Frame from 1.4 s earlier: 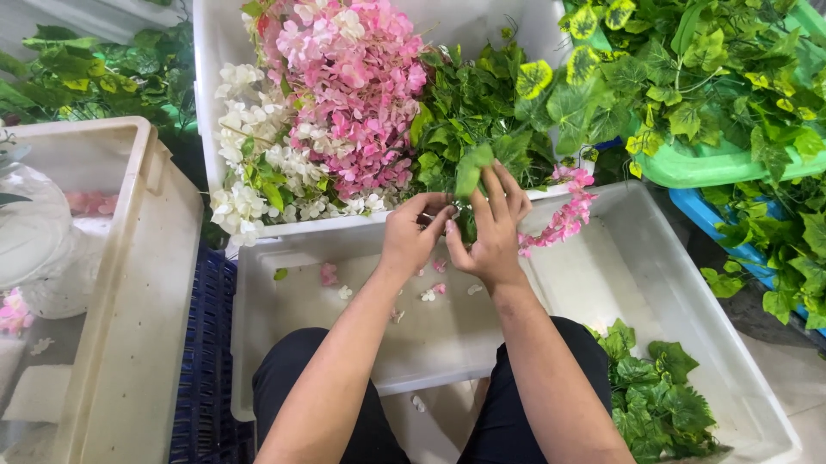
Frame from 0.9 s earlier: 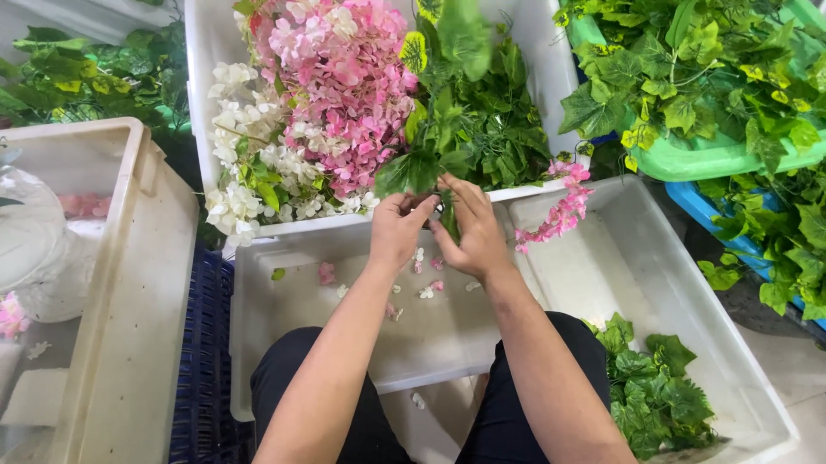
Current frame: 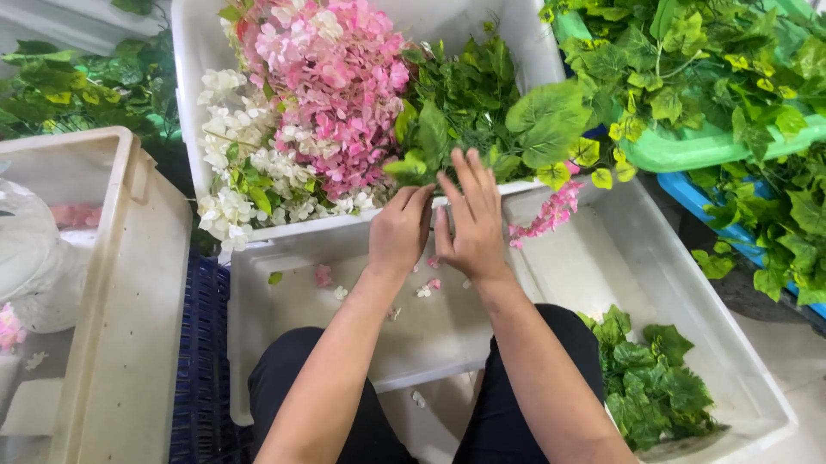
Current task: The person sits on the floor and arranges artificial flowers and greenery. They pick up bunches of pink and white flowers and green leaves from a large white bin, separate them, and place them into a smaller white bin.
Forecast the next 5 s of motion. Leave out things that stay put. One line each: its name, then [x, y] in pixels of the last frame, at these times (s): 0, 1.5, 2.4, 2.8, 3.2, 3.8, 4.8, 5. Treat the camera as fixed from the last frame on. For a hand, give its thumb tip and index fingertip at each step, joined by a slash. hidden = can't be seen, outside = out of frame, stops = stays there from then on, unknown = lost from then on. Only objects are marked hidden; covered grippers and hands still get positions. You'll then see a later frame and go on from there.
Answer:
green ivy sprig with yellow-edged tips: [510, 139] [638, 356] [617, 365] [636, 368] stops
left hand: [426, 200]/[433, 187] [662, 371]/[668, 368] [633, 390]/[634, 377] [668, 368]/[658, 359] [691, 321]/[687, 302] [435, 199]/[433, 184] [436, 173]/[430, 151] [427, 150]/[418, 132]
right hand: [442, 206]/[435, 175] [693, 368]/[710, 360] [654, 381]/[667, 379] [675, 373]/[689, 368] [669, 329]/[691, 311] [467, 203]/[476, 181] [449, 158]/[452, 141] [460, 137]/[461, 133]

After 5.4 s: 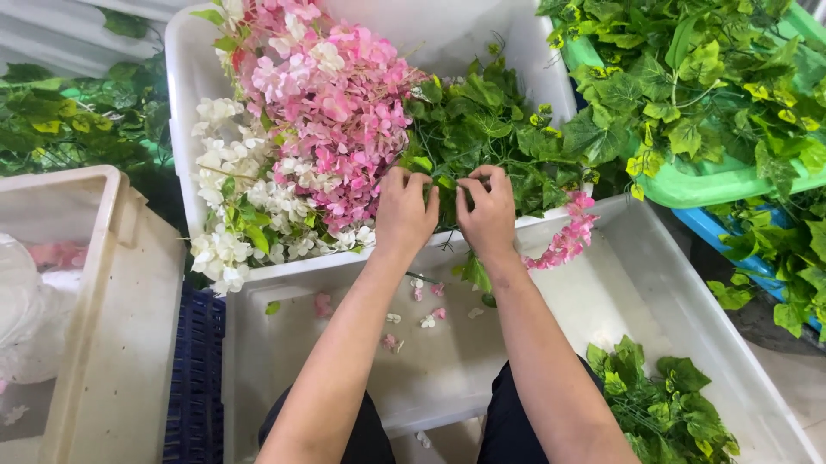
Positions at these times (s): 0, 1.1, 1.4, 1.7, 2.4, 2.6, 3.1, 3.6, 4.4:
long branching ivy sprig with a white-marked leaf: [480, 144] [467, 125] [473, 127] [438, 121] [469, 138] [471, 142] [458, 120] [442, 183] [443, 165]
left hand: [431, 189]/[426, 182] [421, 172]/[428, 178] [387, 159]/[400, 166] [334, 155]/[350, 158] [432, 186]/[440, 181] [439, 185]/[451, 163] [444, 222]/[456, 195] [419, 279]/[430, 257] [407, 256]/[416, 243]
right hand: [463, 184]/[461, 182] [478, 177]/[479, 190] [531, 185]/[521, 190] [557, 191]/[546, 192] [499, 180]/[477, 168] [495, 183]/[471, 167] [536, 196]/[485, 194] [491, 263]/[472, 244] [469, 239]/[478, 246]

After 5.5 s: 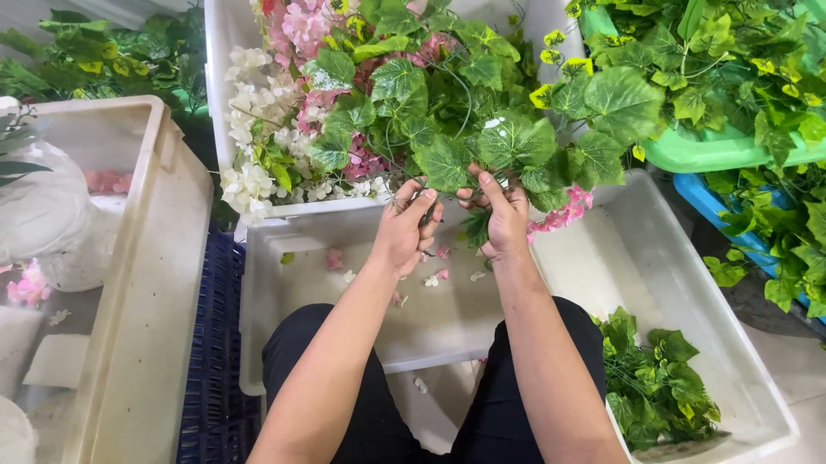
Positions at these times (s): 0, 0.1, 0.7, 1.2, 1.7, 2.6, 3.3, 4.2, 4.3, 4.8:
long branching ivy sprig with a white-marked leaf: [478, 116] [477, 113] [480, 117] [446, 110] [449, 120] [511, 127] [509, 133] [492, 117] [496, 114] [501, 110]
left hand: [431, 193]/[432, 187] [431, 193]/[429, 189] [432, 195]/[434, 183] [422, 186]/[429, 180] [444, 202]/[451, 187] [440, 216]/[449, 218] [448, 222]/[456, 220] [455, 226]/[464, 215] [460, 226]/[469, 216] [462, 239]/[471, 229]
right hand: [484, 174]/[485, 170] [482, 175]/[483, 171] [481, 179]/[486, 180] [498, 178]/[484, 202] [463, 186]/[463, 193] [535, 179]/[536, 150] [537, 177]/[547, 164] [445, 199]/[449, 175] [455, 200]/[462, 172] [457, 189]/[471, 162]

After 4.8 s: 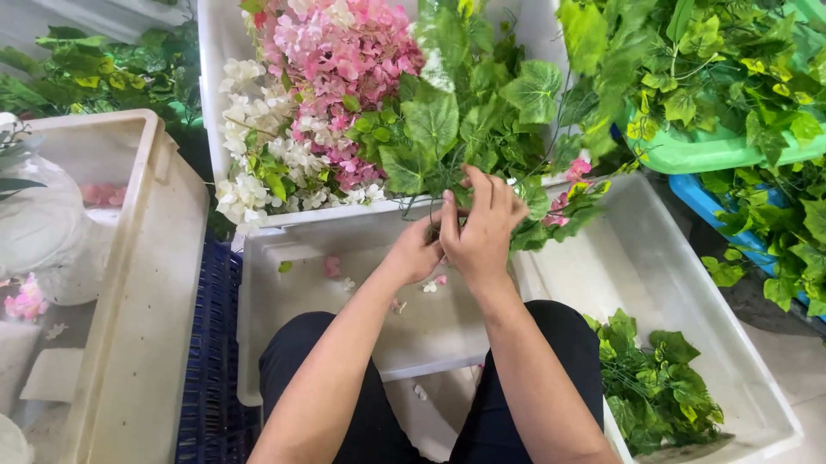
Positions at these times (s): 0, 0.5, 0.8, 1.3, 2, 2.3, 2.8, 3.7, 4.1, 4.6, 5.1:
long branching ivy sprig with a white-marked leaf: [490, 116] [504, 122] [504, 124] [498, 124] [672, 126] [736, 195] [745, 305] [635, 341] [627, 351] [636, 357] [645, 359]
left hand: [455, 244]/[464, 234] [463, 247]/[467, 243] [468, 248]/[469, 256] [463, 245]/[464, 259] [562, 263]/[569, 236] [605, 280]/[633, 266] [652, 324]/[668, 320] [604, 342]/[602, 339] [611, 356]/[611, 367] [625, 355]/[627, 342] [662, 302]/[669, 275]
right hand: [448, 195]/[461, 168] [462, 186]/[461, 163] [462, 183]/[452, 168] [446, 190]/[440, 176] [686, 271]/[720, 240] outside [707, 324]/[721, 301] [605, 338]/[614, 330] [614, 355]/[627, 355] [637, 364]/[647, 358] [659, 303]/[675, 292]

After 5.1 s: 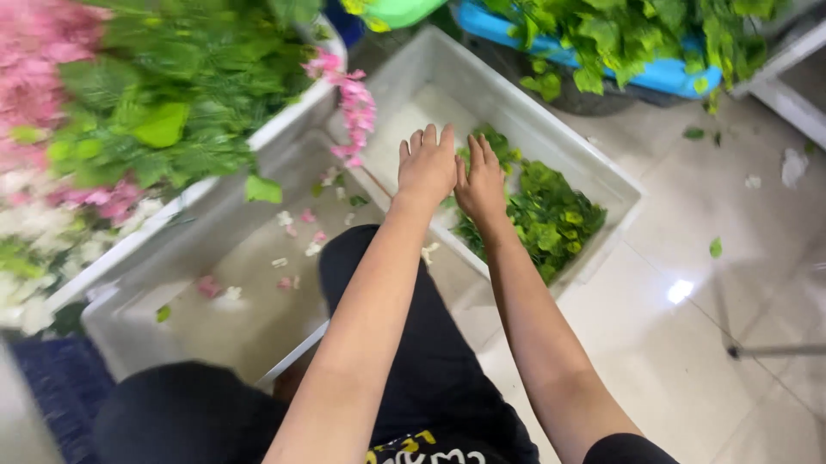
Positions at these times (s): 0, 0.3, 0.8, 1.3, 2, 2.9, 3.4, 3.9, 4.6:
short sprig of broad green leaves: hidden hidden [120, 21] [120, 21] [93, 49] [78, 101] [91, 115] [89, 119] [119, 112]
left hand: [451, 158]/[448, 128] [308, 170]/[289, 134] [151, 213]/[135, 192] [168, 199]/[160, 184] [93, 186]/[82, 172] [99, 189]/[67, 168] [111, 176]/[110, 165] [97, 177]/[117, 169] [117, 179]/[126, 173]
right hand: [457, 158]/[470, 138] [312, 155]/[318, 124] [192, 171]/[193, 153] [186, 154]/[200, 127] [114, 160]/[92, 147] [124, 187]/[123, 183] [111, 197]/[112, 196] [124, 186]/[116, 178] [128, 174]/[128, 175]

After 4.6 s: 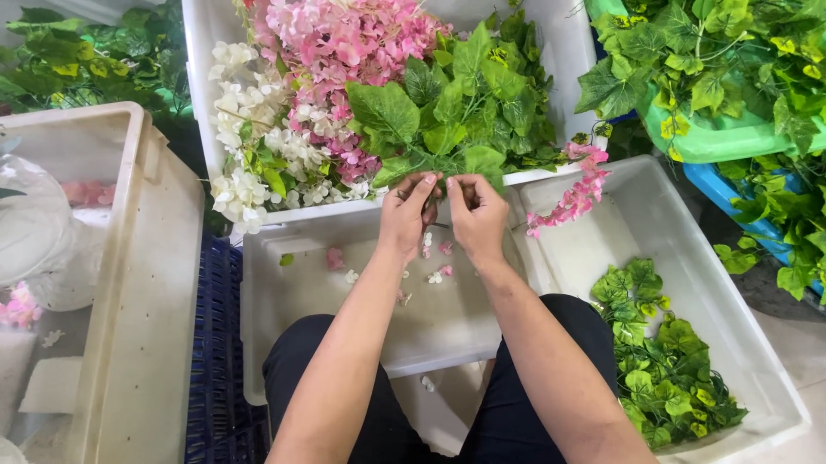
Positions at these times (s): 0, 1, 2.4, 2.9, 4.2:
short sprig of broad green leaves: [432, 119] [468, 122] [467, 127] [475, 121] [433, 114]
left hand: [432, 178]/[437, 176] [452, 192]/[456, 194] [451, 190]/[453, 191] [451, 190]/[455, 191] [417, 173]/[423, 170]
right hand: [449, 181]/[447, 182] [456, 175]/[459, 172] [474, 165]/[474, 156] [471, 163]/[468, 150] [469, 159]/[470, 168]

